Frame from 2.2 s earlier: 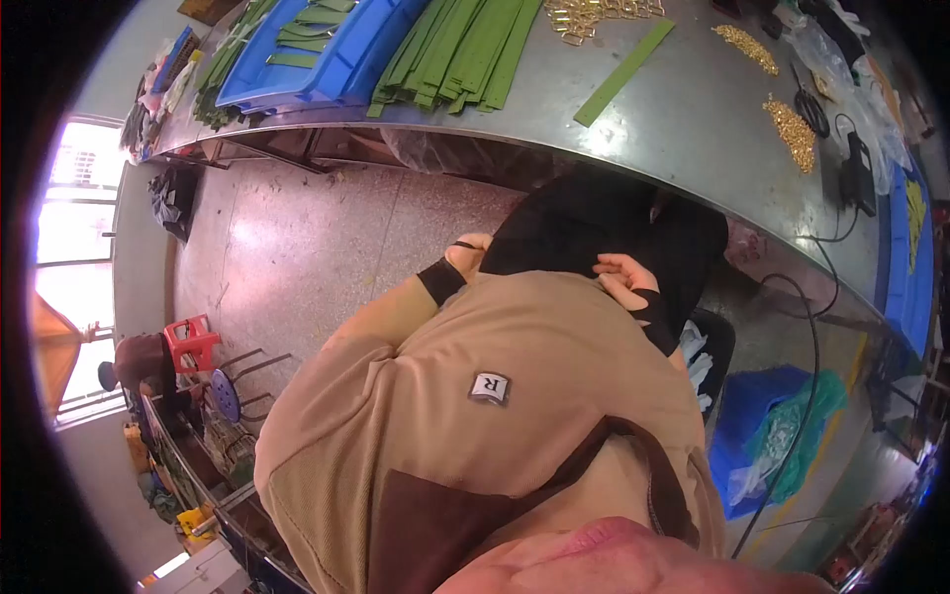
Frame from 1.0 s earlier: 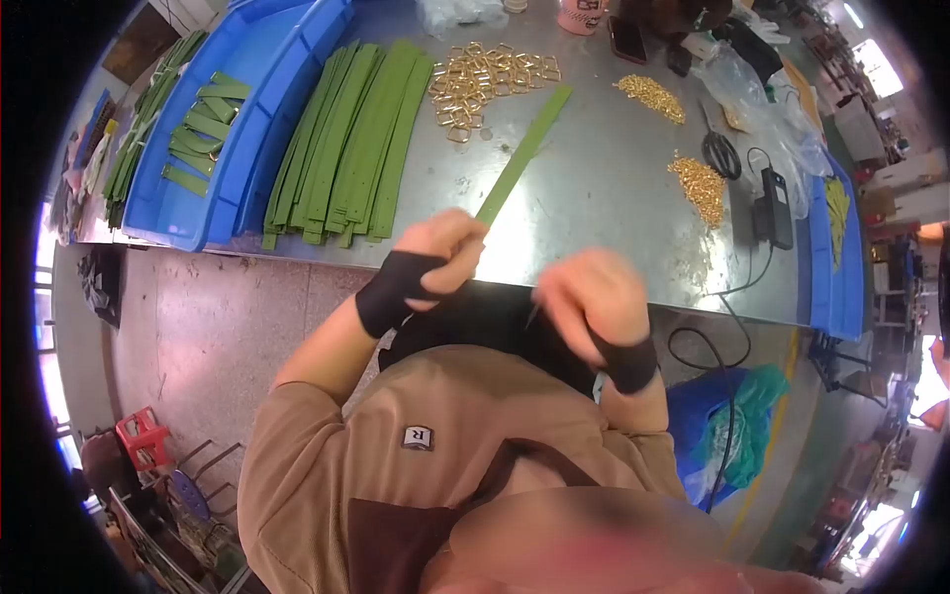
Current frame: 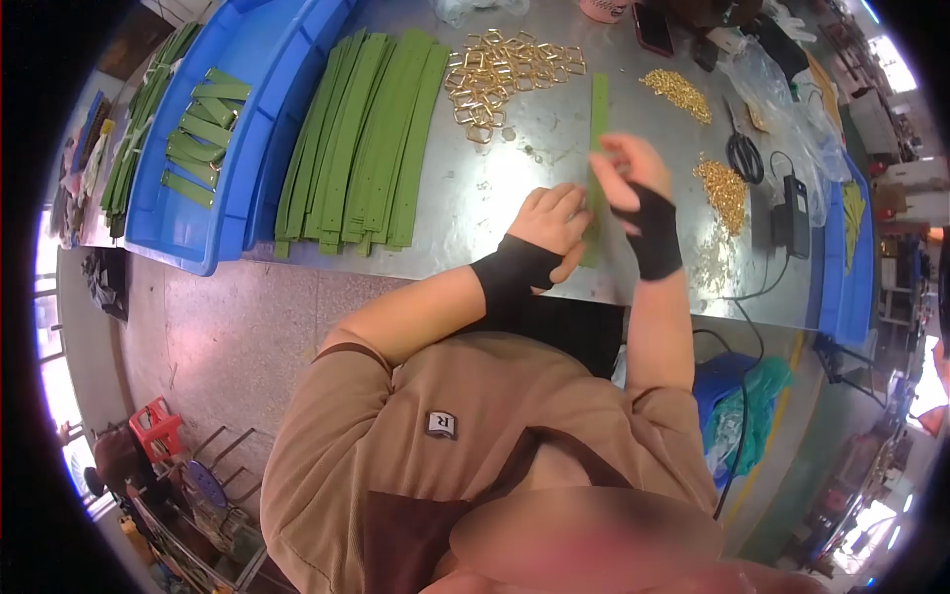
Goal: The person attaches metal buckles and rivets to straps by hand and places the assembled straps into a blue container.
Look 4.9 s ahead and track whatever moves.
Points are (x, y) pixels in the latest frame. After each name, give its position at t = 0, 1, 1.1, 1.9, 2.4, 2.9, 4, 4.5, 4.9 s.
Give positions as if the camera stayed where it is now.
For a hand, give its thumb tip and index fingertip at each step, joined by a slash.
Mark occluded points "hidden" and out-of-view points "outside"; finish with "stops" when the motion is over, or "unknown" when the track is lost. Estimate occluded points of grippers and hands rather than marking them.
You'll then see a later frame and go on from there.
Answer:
green strap: (598, 166) hidden hidden (593, 167) (594, 153) (590, 176) (617, 197) (608, 186) (606, 180)
gold rectangular buckle: hidden hidden hidden (640, 258) (611, 289) (609, 287) (606, 279) (602, 262) (604, 263)
left hand: (576, 246)/(588, 212) (571, 244)/(584, 215) (572, 246)/(585, 217) (599, 247)/(575, 224) (580, 229)/(561, 219) (607, 246)/(601, 254) (608, 254)/(603, 262) (614, 231)/(609, 243) (612, 230)/(610, 240)
right hand: (595, 159)/(603, 146) (548, 86)/(557, 86) (554, 90)/(560, 90) (655, 264)/(650, 259) (623, 298)/(621, 291) (621, 293)/(620, 287) (615, 270)/(620, 265) (607, 265)/(613, 264) (610, 261)/(609, 253)

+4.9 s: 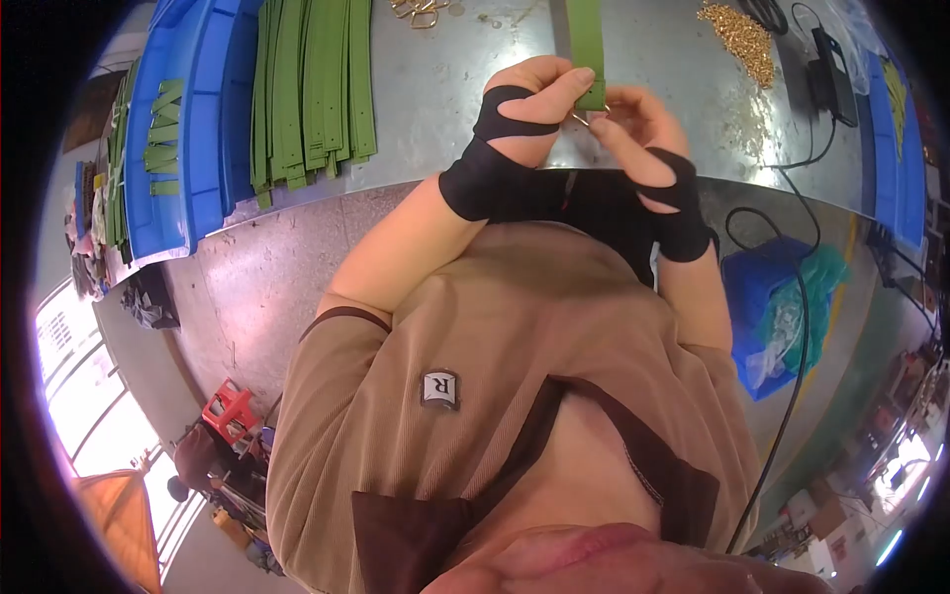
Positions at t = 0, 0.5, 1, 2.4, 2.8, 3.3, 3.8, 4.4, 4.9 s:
green strap: (585, 30) (603, 16) (601, 9) outside outside outside outside outside outside
gold rectangular buckle: (591, 117) (599, 112) (598, 106) (603, 45) (604, 50) (597, 38) (590, 39) (592, 38) (590, 23)
left hand: (584, 73)/(592, 88) (596, 72)/(596, 94) (598, 69)/(592, 81) (594, 18)/(593, 22) (591, 30)/(595, 31) (583, 12)/(581, 18) (581, 14)/(583, 23) (583, 15)/(586, 21) outside
right hand: (596, 113)/(595, 105) (603, 101)/(598, 106) (609, 113)/(608, 116) (732, 68)/(739, 69) (749, 71)/(755, 79) (711, 52)/(704, 52) (606, 37)/(603, 23) (602, 34)/(602, 20) (601, 10)/outside

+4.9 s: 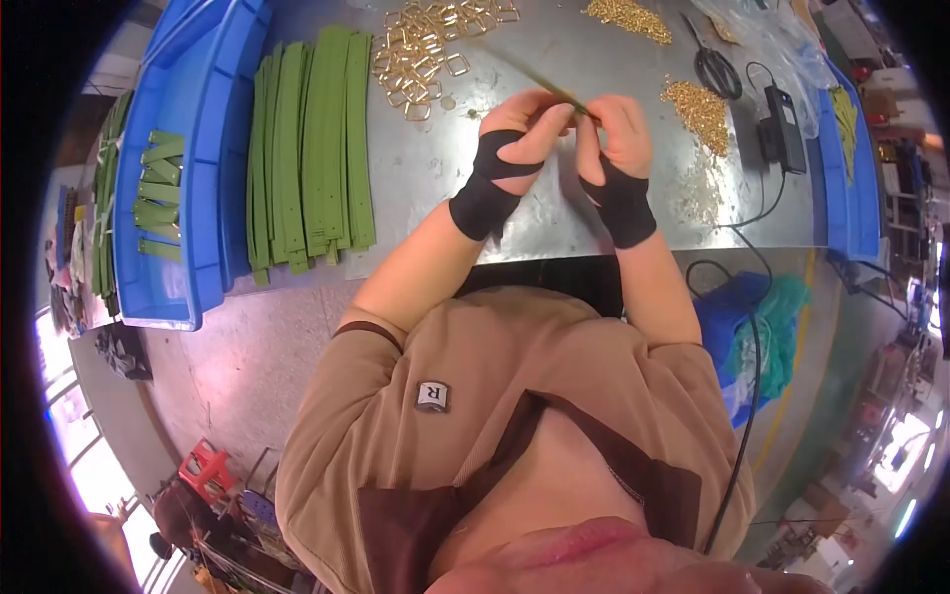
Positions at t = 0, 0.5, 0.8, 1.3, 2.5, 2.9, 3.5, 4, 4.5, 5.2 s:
green strap: (531, 74) (422, 126) (427, 129) (425, 119) (433, 125) (434, 124) (436, 123) (434, 122) (432, 121) (422, 128)
small gold rivet cap: hidden hidden hidden hidden hidden hidden (633, 61) (633, 59) (619, 104) (557, 129)
left hand: (566, 106)/(570, 105) (543, 110)/(549, 124) (549, 119)/(555, 131) (545, 121)/(547, 135) stops
right hand: (583, 118)/(585, 110) (573, 126)/(578, 105) (568, 112)/(564, 124) (566, 120)/(565, 135) (642, 35)/(642, 25) (635, 50)/(622, 43) (637, 67)/(635, 59) (637, 61)/(634, 61) (631, 107)/(625, 98) (565, 136)/(563, 126)

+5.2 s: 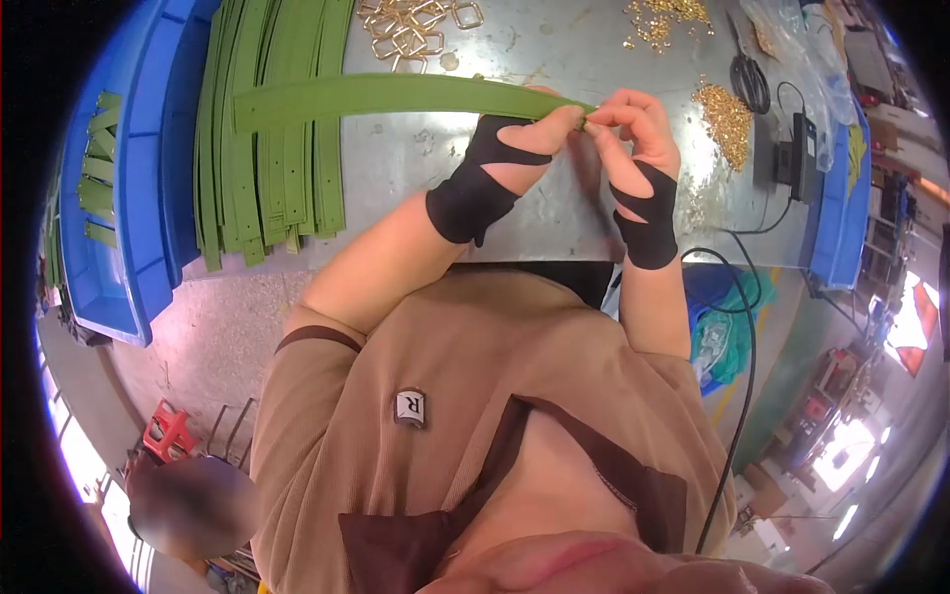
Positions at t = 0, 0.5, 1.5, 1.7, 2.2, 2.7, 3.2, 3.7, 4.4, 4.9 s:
green strap: (416, 94) (416, 110) (500, 263) (475, 254) (417, 142) (514, 47) (539, 54) (522, 49) (479, 51) (514, 152)
gold rectangular buckle: (592, 111) (591, 110) (604, 137) (610, 147) (620, 158) (592, 167) (596, 174) (595, 164) (621, 161) (630, 202)
small gold rivet cap: (586, 122) (587, 126) hidden hidden hidden hidden hidden hidden (602, 145) (613, 190)
left hand: (572, 110)/(573, 127) (569, 121)/(577, 128) (582, 134)/(592, 136) (586, 138)/(592, 140) (589, 141)/(592, 151) (586, 129)/(582, 137) (595, 145)/(595, 157) (586, 131)/(589, 139) (585, 129)/(588, 137) (597, 191)/(572, 193)
right hand: (594, 131)/(595, 120) (592, 134)/(597, 121) (615, 139)/(606, 120) (611, 154)/(604, 134) (603, 158)/(601, 148) (593, 155)/(583, 145) (600, 162)/(591, 163) (598, 150)/(585, 153) (619, 158)/(610, 140) (642, 190)/(641, 174)

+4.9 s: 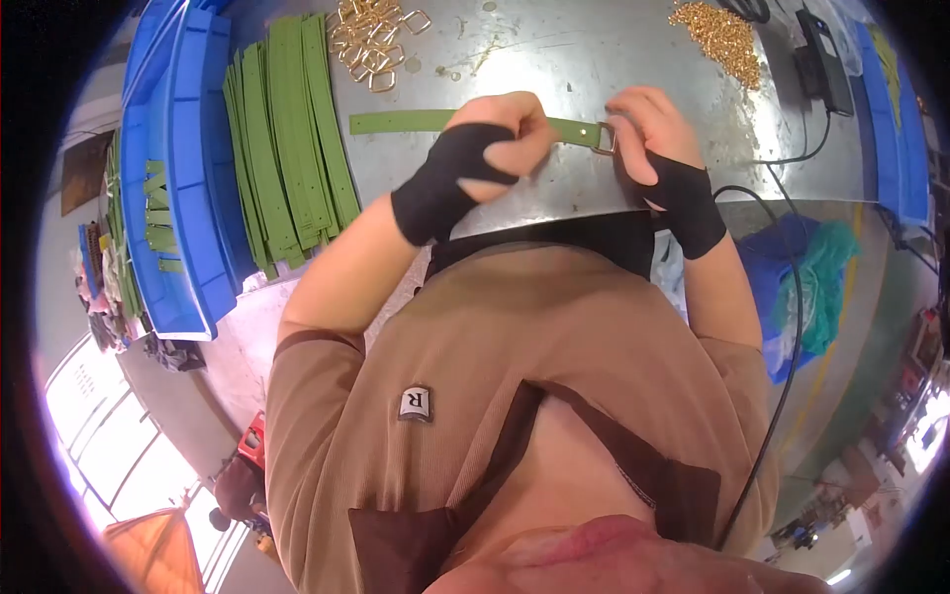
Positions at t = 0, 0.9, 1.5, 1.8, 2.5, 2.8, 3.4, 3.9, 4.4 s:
green strap: (468, 123) (575, 131) (509, 122) (483, 129) (399, 113) (443, 117) (467, 107) (533, 115) (537, 113)
gold rectangular buckle: (606, 140) (605, 136) (615, 140) (612, 145) (494, 2) (480, 3) (447, 5) hidden hidden
gold rectangular buckle: hidden hidden hidden hidden hidden hidden (483, 94) (572, 223) (562, 220)
small gold rivet cap: (583, 132) (590, 133) (594, 134) hidden hidden hidden (450, 20) hidden hidden
left hand: (556, 136)/(537, 145) (587, 131)/(556, 129) (577, 138)/(551, 135) (496, 197)/(487, 205) (319, 191)/(385, 182) (410, 192)/(432, 194) (472, 169)/(472, 174) (549, 162)/(544, 171) (550, 156)/(546, 167)
right hand: (620, 125)/(616, 109) (663, 154)/(662, 134) (612, 154)/(619, 119) (604, 153)/(608, 140) (506, 7)/outside outside (482, 85)/(469, 79) (588, 218)/(585, 210) (575, 218)/(573, 211)

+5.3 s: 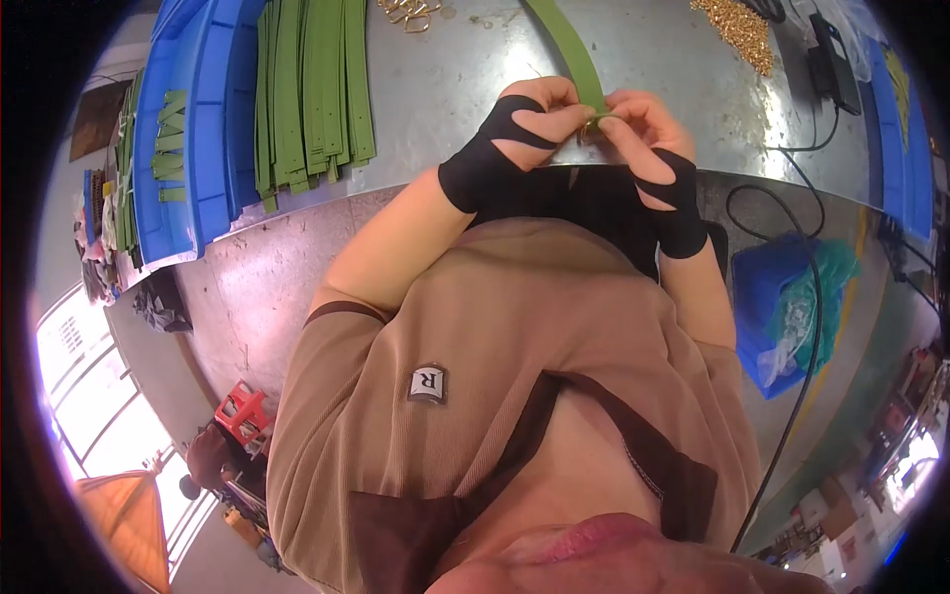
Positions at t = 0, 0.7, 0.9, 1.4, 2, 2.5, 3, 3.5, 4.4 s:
green strap: (568, 45) (555, 37) (550, 39) (539, 28) (535, 20) (541, 6) stops
gold rectangular buckle: (591, 131) (582, 129) (582, 132) (576, 125) (580, 114) (581, 79) (579, 77) (576, 78) (569, 78)
left hand: (586, 111)/(583, 121) (574, 90)/(576, 115) (568, 96)/(568, 119) (560, 86)/(559, 103) (561, 80)/(562, 96) (562, 53)/(560, 64) stops
right hand: (607, 124)/(608, 118) (591, 113)/(589, 116) (588, 115)/(589, 120) (579, 104)/(581, 113) (577, 95)/(582, 104) (731, 45)/(734, 48) (719, 39)/(721, 47) (703, 42)/(707, 47) (580, 73)/(578, 65)

